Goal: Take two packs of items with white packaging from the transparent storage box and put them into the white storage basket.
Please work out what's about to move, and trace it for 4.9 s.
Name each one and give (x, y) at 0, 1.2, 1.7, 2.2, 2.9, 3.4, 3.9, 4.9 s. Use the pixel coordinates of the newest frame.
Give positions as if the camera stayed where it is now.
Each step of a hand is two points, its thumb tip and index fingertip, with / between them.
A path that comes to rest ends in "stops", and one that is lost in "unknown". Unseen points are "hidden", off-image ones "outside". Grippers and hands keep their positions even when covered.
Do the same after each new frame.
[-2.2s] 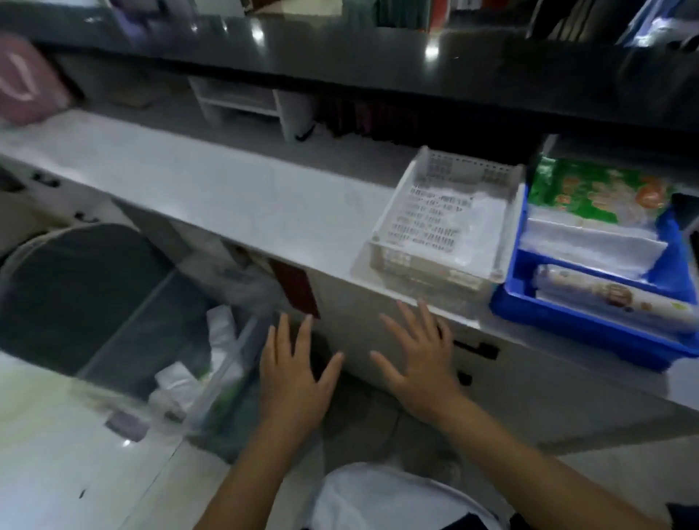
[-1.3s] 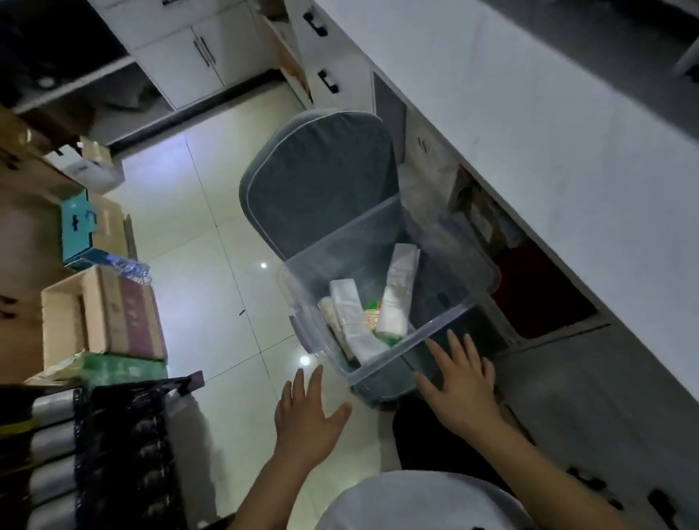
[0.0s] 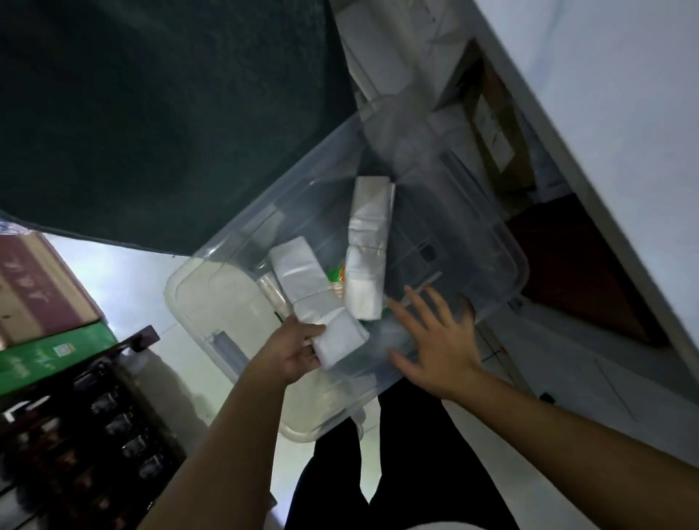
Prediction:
white bundle of plastic bags: (313, 301) hidden hidden hidden outside outside outside hidden

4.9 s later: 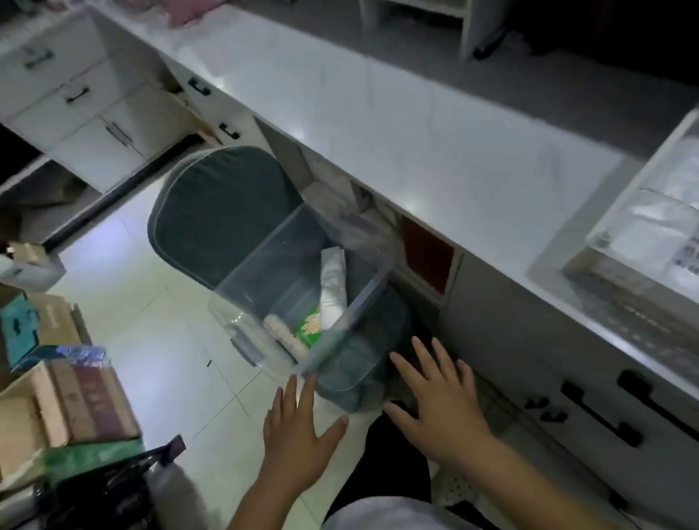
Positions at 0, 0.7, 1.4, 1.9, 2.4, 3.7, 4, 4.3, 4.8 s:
white bundle of plastic bags: (333, 288) (333, 288) (325, 292) (320, 284) (565, 278) outside (667, 200) (659, 202) (668, 193)
left hand: (342, 412)/(309, 368) (322, 322)/(307, 319) (323, 319)/(320, 319) (313, 333)/(312, 308) (489, 370)/(497, 326) outside outside outside outside
right hand: (383, 399)/(390, 347) (334, 347)/(333, 319) (336, 347)/(334, 317) (334, 271)/(349, 269) (638, 200)/(624, 194) outside (652, 215)/(664, 202) (643, 214)/outside (612, 222)/(653, 191)

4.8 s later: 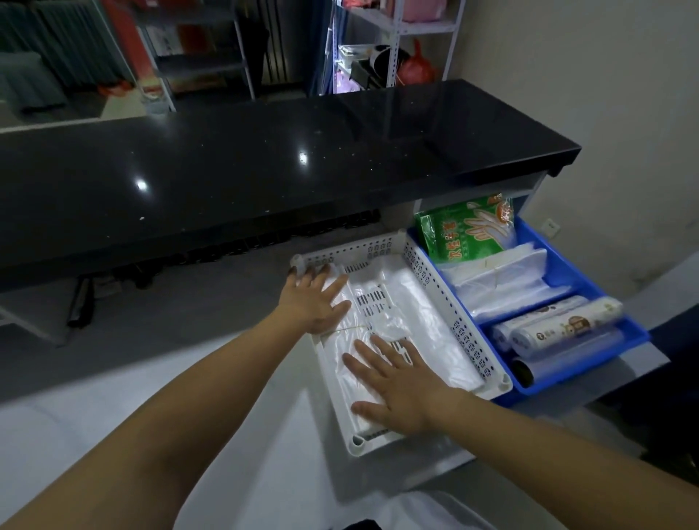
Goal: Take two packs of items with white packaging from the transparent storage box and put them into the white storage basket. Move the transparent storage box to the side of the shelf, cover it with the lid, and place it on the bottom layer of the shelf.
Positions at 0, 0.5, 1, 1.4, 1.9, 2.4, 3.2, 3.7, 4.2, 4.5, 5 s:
left hand: (350, 298)/(345, 270) (353, 314)/(336, 273) outside outside outside outside unknown
right hand: (354, 402)/(346, 352) (387, 398)/(365, 345) outside outside outside outside outside outside outside outside unknown

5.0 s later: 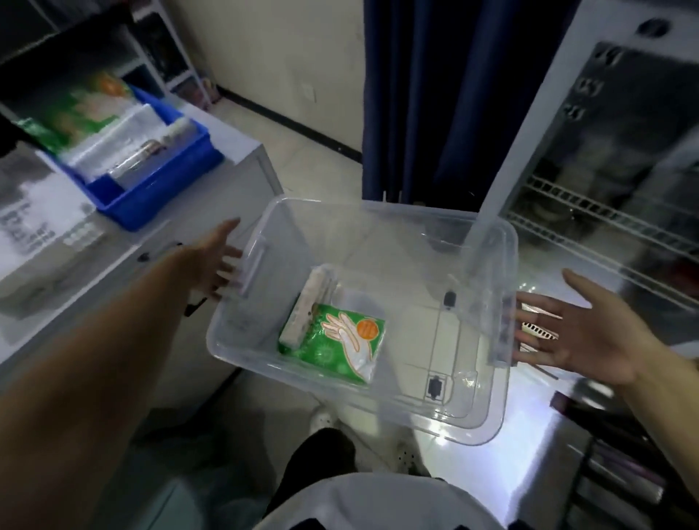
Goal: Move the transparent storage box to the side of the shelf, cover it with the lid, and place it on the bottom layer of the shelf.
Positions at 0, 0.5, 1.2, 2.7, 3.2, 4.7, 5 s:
transparent storage box: (366, 317) (358, 190) (333, 89) (140, 26) (50, 46) (13, 43) (41, 73)
left hand: (240, 223)/(248, 263) (305, 74)/(300, 122) (278, 4)/(279, 39) (58, 17)/(80, 38) outside outside (27, 58)/(27, 63)
right hand: (552, 274)/(507, 300) (512, 195)/(474, 222) (430, 70)/(406, 91) outside outside/(62, 9) (33, 24)/(34, 37) (57, 61)/(58, 70)

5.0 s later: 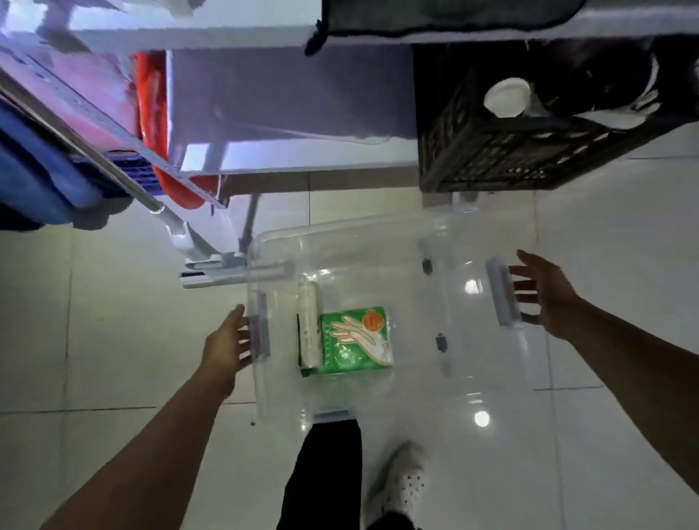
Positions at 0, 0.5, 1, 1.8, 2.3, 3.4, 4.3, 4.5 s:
transparent storage box: (388, 319) (379, 284) (377, 294) stops
transparent box lid: (300, 98) (300, 98) (300, 98) (317, 115) (330, 190) (384, 257) (381, 278) (382, 280)
left hand: (241, 310)/(256, 323) (289, 273)/(284, 268) (323, 259)/(323, 219) (347, 185)/(362, 159) (329, 254)/(342, 244) (454, 247)/(490, 212) (338, 278)/(326, 252) (338, 284)/(329, 257)
right hand: (514, 255)/(502, 274) (466, 264)/(460, 270) (435, 304)/(448, 275) (428, 299)/(442, 273) (434, 297)/(447, 270) (476, 313)/(489, 297) (455, 270)/(462, 257) (454, 274)/(461, 255)

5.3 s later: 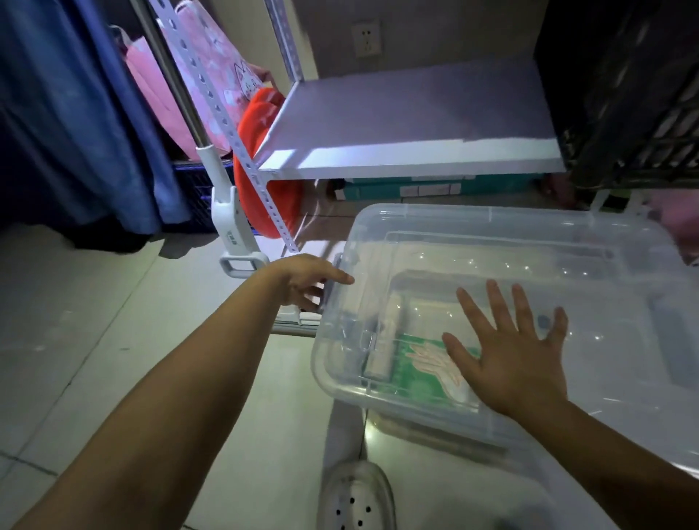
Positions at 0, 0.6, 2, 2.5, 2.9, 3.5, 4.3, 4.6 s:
transparent storage box: (508, 344) (508, 344) (508, 344) (508, 344) (467, 330) (481, 339) (472, 180) (431, 113)
transparent box lid: (508, 322) (497, 317) (464, 317) (466, 313) (467, 310) (482, 316) (481, 65) outside
left hand: (351, 286)/(342, 283) (352, 293)/(337, 283) (492, 349)/(486, 296) (501, 347)/(493, 294) (344, 337)/(311, 296) (321, 364)/(327, 341) (132, 224)/(176, 199) (204, 118)/(217, 115)
right hand: (453, 332)/(466, 286) (447, 332)/(460, 286) (682, 299)/outside (665, 320)/(696, 320) outside/(673, 404) outside/(681, 402) outside outside/(694, 9)

